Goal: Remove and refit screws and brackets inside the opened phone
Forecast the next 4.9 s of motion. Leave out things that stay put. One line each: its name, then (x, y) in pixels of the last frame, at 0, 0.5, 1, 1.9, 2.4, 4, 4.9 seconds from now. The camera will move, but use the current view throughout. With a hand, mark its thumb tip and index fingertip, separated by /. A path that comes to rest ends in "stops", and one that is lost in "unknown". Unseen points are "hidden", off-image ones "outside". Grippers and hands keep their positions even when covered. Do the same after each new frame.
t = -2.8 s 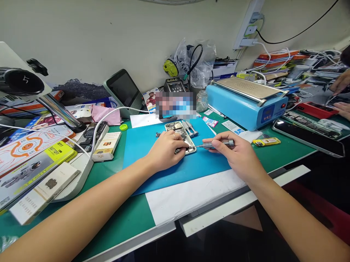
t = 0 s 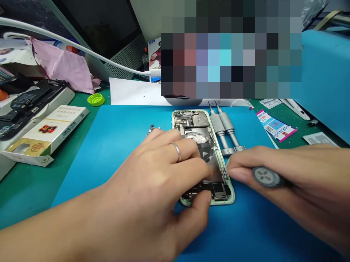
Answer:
dark gray precision screwdriver: (265, 177) (274, 169) (284, 162) (260, 151) hidden hidden hidden
left hand: (204, 184)/(208, 189) (192, 180)/(203, 188) (207, 203)/(219, 191) (215, 206)/(229, 186) (208, 196)/(227, 184) (206, 170)/(215, 172) (176, 146)/(187, 157)

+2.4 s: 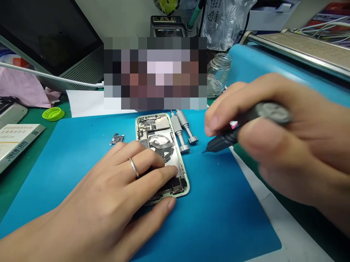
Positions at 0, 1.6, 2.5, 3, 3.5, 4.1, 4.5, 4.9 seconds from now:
dark gray precision screwdriver: (243, 127) (235, 120) (228, 120) (223, 120) (218, 119) (220, 115) hidden hidden
left hand: (165, 189)/(182, 175) (159, 166)/(169, 166) (105, 149)/(113, 157) (164, 176)/(167, 170) (158, 171)/(169, 170) (156, 166)/(166, 175) (156, 171)/(169, 179) (157, 168)/(169, 176)
right hand: (234, 120)/(221, 130) (205, 126)/(221, 92) unknown

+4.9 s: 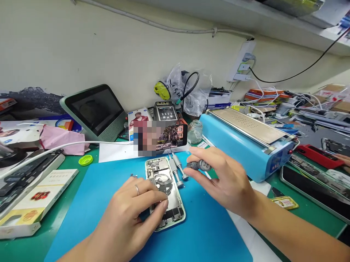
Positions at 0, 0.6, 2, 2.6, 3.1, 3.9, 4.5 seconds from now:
dark gray precision screwdriver: (198, 165) (192, 171) (171, 163) stops
light gray precision screwdriver: (174, 170) (174, 170) (174, 181) (179, 182) (195, 145) (184, 144) (192, 166)
left hand: (162, 198)/(169, 204) (162, 198)/(166, 203) (167, 203)/(174, 207) (168, 202)/(174, 205) (166, 201)/(171, 207) (166, 200)/(168, 206) (166, 198)/(167, 203)
right hand: (187, 167)/(188, 152) (192, 168)/(186, 172) (177, 182)/(176, 185) (177, 185)/(167, 180) (182, 150)/(184, 149) (173, 145)/(169, 142) (189, 161)/(187, 152)

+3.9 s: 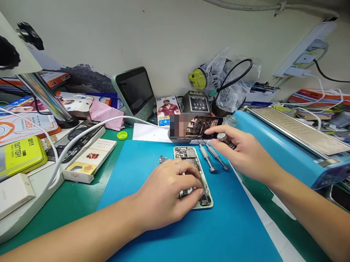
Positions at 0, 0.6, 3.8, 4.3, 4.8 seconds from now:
light gray precision screwdriver: (224, 139) (240, 161) hidden (261, 171) (249, 174)
left hand: (202, 187)/(203, 194) (202, 186)/(203, 190) (194, 189)/(194, 192) (198, 213)/(200, 213) (194, 208)/(203, 204)
right hand: (213, 138)/(206, 134) (238, 156)/(237, 147) unknown

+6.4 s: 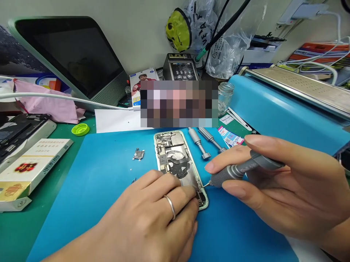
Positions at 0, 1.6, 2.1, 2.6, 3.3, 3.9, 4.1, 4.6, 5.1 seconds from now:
light gray precision screwdriver: (242, 169) (231, 180) (233, 183) (235, 187) (233, 183) (235, 190) (230, 187) (232, 188) (230, 180)
left hand: (195, 212)/(197, 209) (198, 214)/(198, 212) (196, 214)/(195, 210) (199, 215)/(198, 209) (200, 220)/(196, 211) (203, 225)/(198, 213) (205, 230)/(197, 217) (200, 229)/(197, 216) (202, 227)/(197, 217)

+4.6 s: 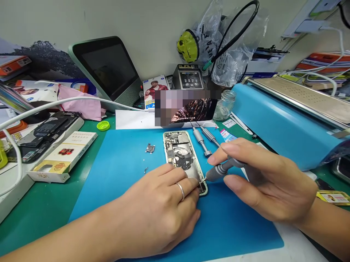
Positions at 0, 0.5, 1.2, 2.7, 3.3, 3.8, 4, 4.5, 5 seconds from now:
left hand: (200, 206)/(199, 199) (202, 204)/(199, 200) (205, 204)/(202, 199) (203, 200)/(202, 195) (203, 203)/(196, 205) (201, 203)/(194, 205) (203, 201)/(196, 202) stops
right hand: (223, 172)/(221, 146) (220, 169)/(227, 138) (220, 169)/(220, 142) (224, 168)/(220, 139) (221, 171)/(221, 139) (218, 173)/(214, 147) (219, 173)/(216, 143) (221, 171)/(218, 140) (221, 185)/(216, 144)

